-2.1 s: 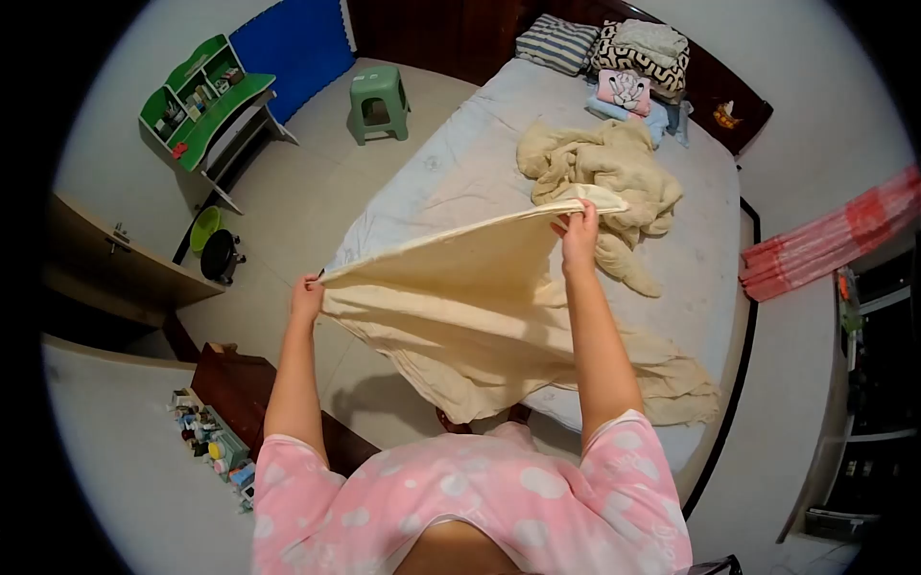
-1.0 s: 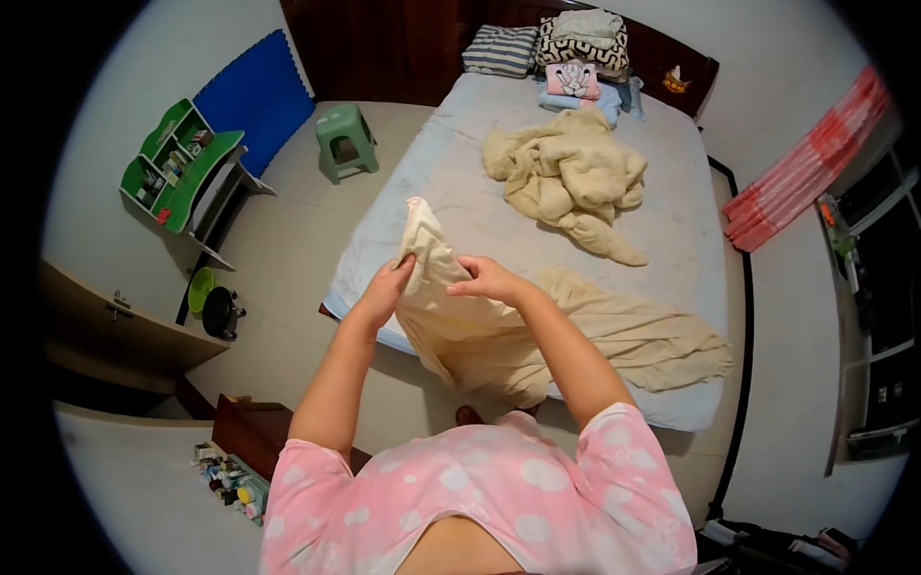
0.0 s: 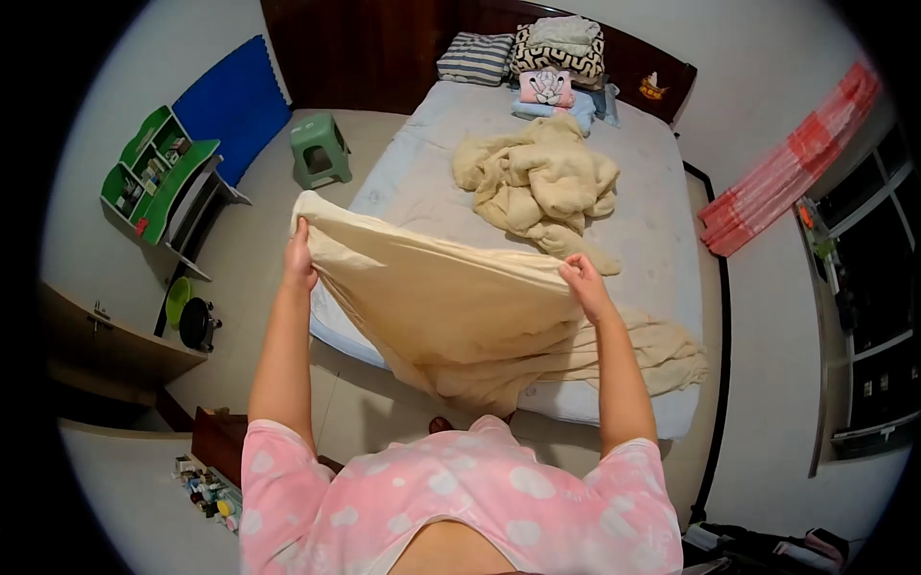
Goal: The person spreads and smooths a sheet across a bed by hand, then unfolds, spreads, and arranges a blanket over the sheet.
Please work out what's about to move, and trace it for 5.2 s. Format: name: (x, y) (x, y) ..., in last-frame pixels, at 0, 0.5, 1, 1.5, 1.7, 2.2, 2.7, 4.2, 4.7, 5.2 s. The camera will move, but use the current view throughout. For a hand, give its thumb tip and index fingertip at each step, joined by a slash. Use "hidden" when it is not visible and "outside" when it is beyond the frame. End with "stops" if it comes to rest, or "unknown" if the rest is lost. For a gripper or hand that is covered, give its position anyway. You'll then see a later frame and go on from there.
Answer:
thin cream sheet with floral print: (475, 323) (448, 335) (392, 308) (411, 248) (412, 229) (419, 211) (431, 226) (444, 268) (432, 261) (383, 265)
left hand: (306, 217)/(324, 216) (312, 292)/(312, 293) (205, 228)/(212, 219) (292, 171)/(297, 165) (305, 165)/(309, 161) (371, 140)/(368, 140) (389, 223)/(383, 206) (382, 327)/(381, 333) (344, 355)/(348, 354) (258, 336)/(261, 338)
right hand: (559, 275)/(563, 270) (567, 266)/(569, 260) (464, 231)/(458, 217) (490, 196)/(488, 187) (486, 175)/(483, 162) (483, 174)/(499, 166) (444, 219)/(463, 205) (386, 323)/(391, 322) (368, 293)/(371, 293) (287, 283)/(290, 278)

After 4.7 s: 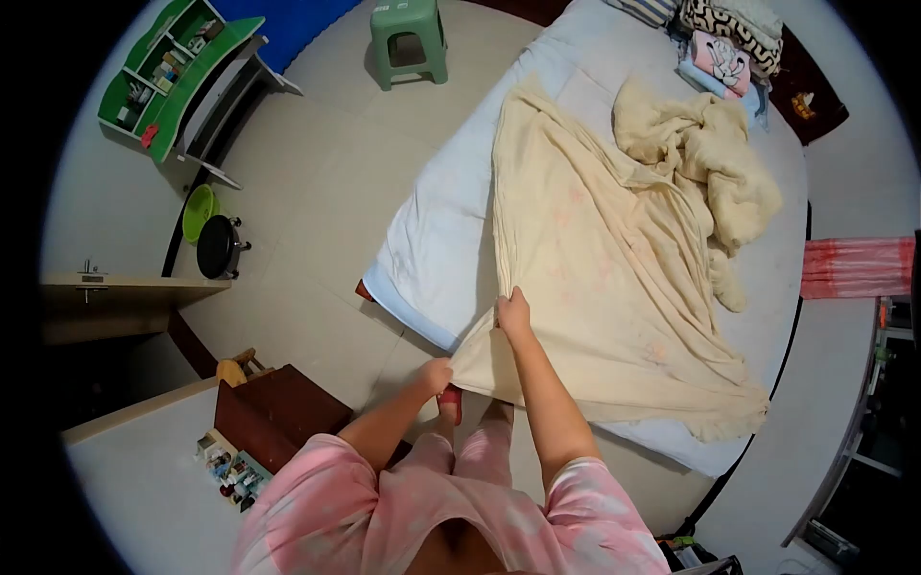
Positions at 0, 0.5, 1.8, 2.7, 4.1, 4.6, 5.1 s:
thin cream sheet with floral print: (604, 273) (541, 266) (569, 270) (569, 270) (733, 377) (720, 388) (740, 389)
left hand: (449, 369)/(452, 364) (314, 330)/(319, 331) (528, 334)/(530, 326) (687, 407)/(685, 396) (724, 420)/(722, 416) stops
right hand: (504, 296)/(506, 294) (372, 264)/(376, 253) (634, 382)/(632, 365) (696, 490)/(695, 483) (757, 412)/(763, 406) (735, 468)/(732, 466) (754, 400)/(758, 389)

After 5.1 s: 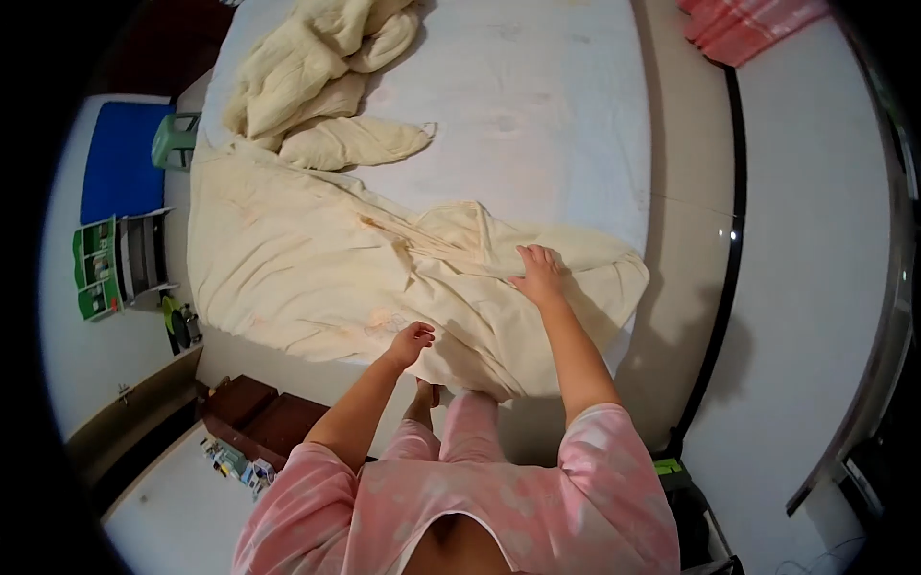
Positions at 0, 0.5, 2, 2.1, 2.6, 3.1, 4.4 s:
thin cream sheet with floral print: (396, 280) (349, 283) (280, 262) (276, 257) (265, 229) (255, 240) (292, 215)
thick pale yellow blanket: (319, 72) (319, 72) (319, 72) (319, 72) (321, 71) (328, 60) (337, 37)
left hand: (428, 336)/(432, 330) (410, 322)/(412, 312) (336, 271)/(334, 266) (330, 272)/(327, 261) (292, 183)/(285, 176) (286, 230)/(284, 227) (339, 231)/(332, 215)
right hand: (515, 275)/(520, 251) (564, 253)/(559, 260) (507, 211)/(521, 195) (441, 194)/(459, 175) (296, 160)/(326, 158) (281, 123)/(287, 125) (373, 223)/(376, 203)

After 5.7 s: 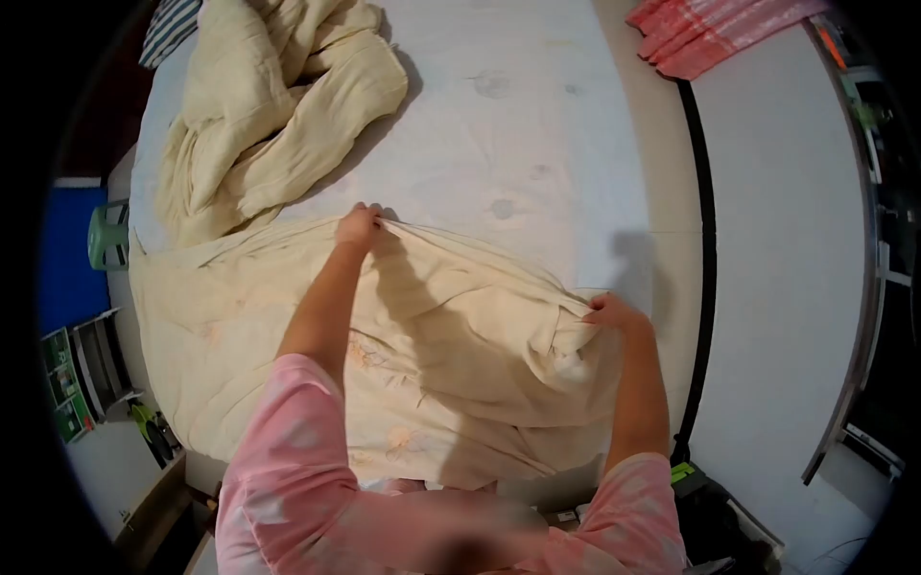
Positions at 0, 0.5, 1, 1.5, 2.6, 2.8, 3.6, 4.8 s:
thin cream sheet with floral print: (389, 352) (426, 302) (467, 296) (495, 285) (468, 302) (484, 298) (506, 272) (526, 362)
left hand: (375, 223)/(378, 218) (437, 174)/(405, 136) (490, 260)/(485, 212) (490, 265)/(483, 210) (472, 180)/(463, 169) (469, 151)/(462, 146) (502, 332)/(499, 277) (579, 422)/(573, 415)
right hand: (586, 318)/(589, 316) (623, 164)/(633, 152) (641, 251)/(644, 250) (669, 206)/(679, 203) (630, 242)/(635, 245) (673, 224)/(677, 228) (613, 227)/(633, 210) (576, 454)/(582, 444)

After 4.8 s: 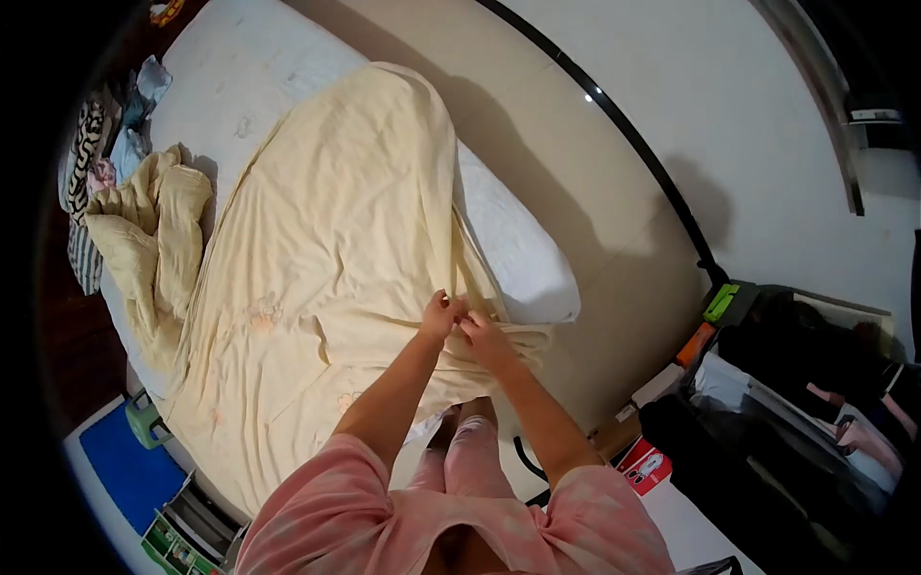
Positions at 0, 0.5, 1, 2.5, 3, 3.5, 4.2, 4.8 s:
thin cream sheet with floral print: (331, 273) (341, 271) (374, 263) (315, 368) (304, 367) (305, 368) (317, 442) (326, 517)
left hand: (461, 299)/(458, 297) (425, 297)/(423, 289) (435, 322)/(423, 293) (370, 470)/(369, 461) (366, 459)/(358, 442) (358, 446)/(356, 442) (393, 529)/(396, 518) (354, 546)/(348, 536)
right hand: (466, 332)/(462, 318) (490, 300)/(496, 293) (575, 250)/(582, 249) (461, 401)/(458, 401) (403, 386)/(399, 359) (422, 408)/(404, 400) (551, 471)/(549, 465) (574, 492)/(569, 481)

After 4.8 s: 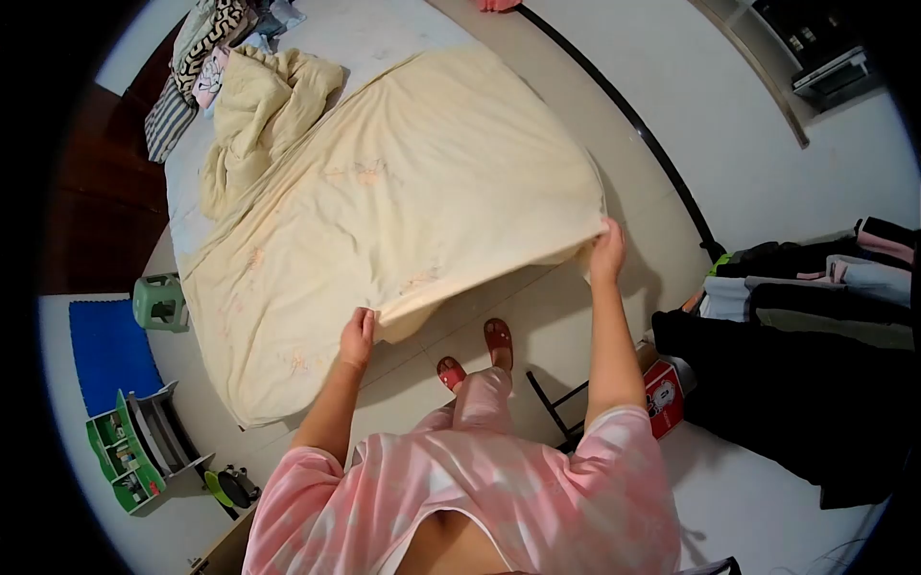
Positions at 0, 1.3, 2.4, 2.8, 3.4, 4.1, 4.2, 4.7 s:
thin cream sheet with floral print: (389, 223) (426, 174) (428, 172) (404, 203) (348, 284) (355, 304) (361, 300) (341, 308)
left hand: (374, 318)/(371, 312) (524, 223)/(531, 212) (500, 207)/(509, 189) (530, 313)/(521, 302) (409, 398)/(410, 395) (397, 440)/(401, 434) (402, 437)/(406, 432) (419, 427)/(421, 419)
right hand: (608, 234)/(603, 220) (549, 199)/(551, 202) (548, 238)/(544, 241) (578, 281)/(571, 284) (602, 328)/(599, 328) (625, 335)/(618, 330) (632, 335)/(626, 334) (474, 386)/(469, 376)

